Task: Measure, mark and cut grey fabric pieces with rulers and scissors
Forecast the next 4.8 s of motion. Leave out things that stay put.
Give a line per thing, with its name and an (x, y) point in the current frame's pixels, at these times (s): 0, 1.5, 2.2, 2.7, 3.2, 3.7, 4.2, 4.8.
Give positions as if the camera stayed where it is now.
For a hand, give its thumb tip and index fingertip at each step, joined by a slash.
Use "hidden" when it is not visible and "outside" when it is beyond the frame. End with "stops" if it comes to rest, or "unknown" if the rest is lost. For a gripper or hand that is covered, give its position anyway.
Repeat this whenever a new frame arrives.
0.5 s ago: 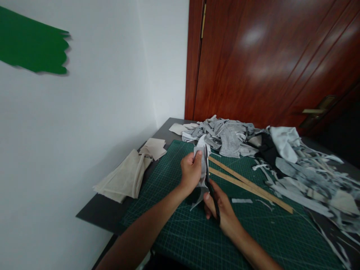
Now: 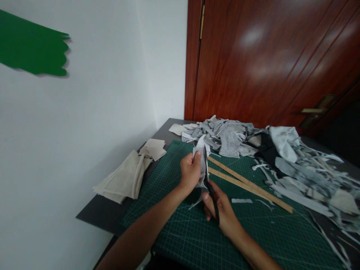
black scissors: (208, 182) (207, 182) (207, 182) (219, 177) (227, 169) (225, 172) (234, 173) (249, 161)
grey fabric strip: (201, 173) (201, 173) (201, 173) (202, 178) (209, 169) (210, 170) (220, 184) (214, 170)
left hand: (200, 151)/(197, 164) (200, 150)/(197, 164) (200, 149)/(197, 164) (200, 150)/(197, 164) (203, 152)/(210, 158) (200, 152)/(211, 153) (215, 166)/(223, 187) (213, 156)/(215, 164)
right hand: (201, 192)/(198, 180) (201, 193)/(197, 182) (200, 194)/(197, 184) (209, 185)/(210, 175) (211, 183)/(221, 167) (214, 177)/(219, 166) (222, 181)/(225, 163) (238, 167)/(239, 157)

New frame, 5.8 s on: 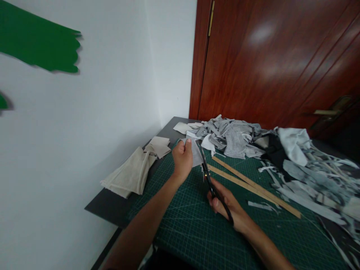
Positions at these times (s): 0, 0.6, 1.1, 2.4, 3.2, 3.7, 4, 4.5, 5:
right hand: (211, 199)/(202, 177) (210, 197)/(201, 177) (207, 198)/(200, 179) (206, 198)/(200, 182) (205, 198)/(199, 182) (204, 199)/(199, 182) stops

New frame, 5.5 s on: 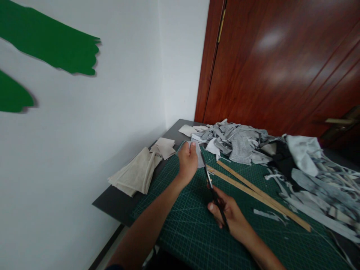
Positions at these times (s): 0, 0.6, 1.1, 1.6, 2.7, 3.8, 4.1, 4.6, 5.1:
grey fabric strip: (199, 154) (199, 154) (208, 162) (207, 162) (201, 159) stops
left hand: (193, 143)/(192, 153) (193, 143)/(192, 153) (203, 149)/(202, 159) (203, 149)/(201, 159) (199, 140)/(197, 153) (198, 145)/(199, 150) stops
right hand: (207, 202)/(202, 186) (208, 201)/(203, 187) (213, 196)/(207, 183) (213, 195)/(206, 184) (211, 197)/(204, 184) (211, 197)/(205, 185) (210, 197)/(205, 186) (209, 199)/(205, 186) (207, 200)/(203, 186)

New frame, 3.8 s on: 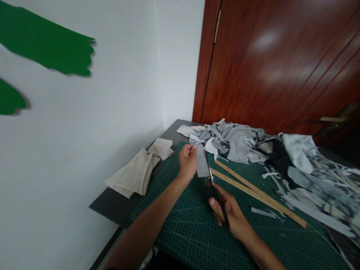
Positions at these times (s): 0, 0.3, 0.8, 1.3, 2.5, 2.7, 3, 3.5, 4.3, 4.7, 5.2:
grey fabric strip: (201, 160) (201, 160) (201, 159) (201, 160) (201, 163) (201, 163) (203, 164) (207, 167) stops
left hand: (195, 145)/(196, 151) (196, 144)/(196, 151) (195, 145)/(196, 151) (195, 145)/(195, 151) (200, 144)/(198, 154) (200, 145)/(200, 151) (200, 147)/(198, 155) (206, 154)/(203, 161) stops

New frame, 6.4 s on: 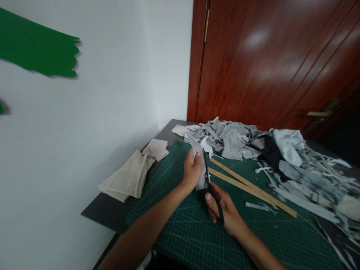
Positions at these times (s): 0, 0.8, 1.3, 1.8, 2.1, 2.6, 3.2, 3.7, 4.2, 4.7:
grey fabric strip: (201, 161) (202, 161) (201, 161) (197, 162) (193, 163) (200, 164) stops

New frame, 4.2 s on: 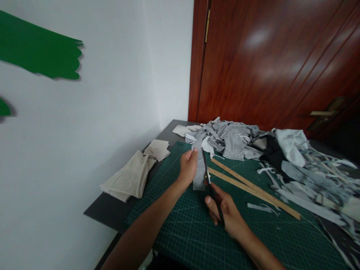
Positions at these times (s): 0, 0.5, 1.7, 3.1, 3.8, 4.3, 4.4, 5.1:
grey fabric strip: (200, 163) (199, 162) (198, 163) (201, 166) (201, 167) (197, 167) (196, 167) (201, 178)
left hand: (198, 147)/(194, 161) (198, 147)/(194, 161) (195, 146)/(193, 160) (198, 151)/(201, 162) (199, 150)/(200, 161) (193, 143)/(191, 156) (192, 143)/(188, 155) (199, 149)/(196, 160)

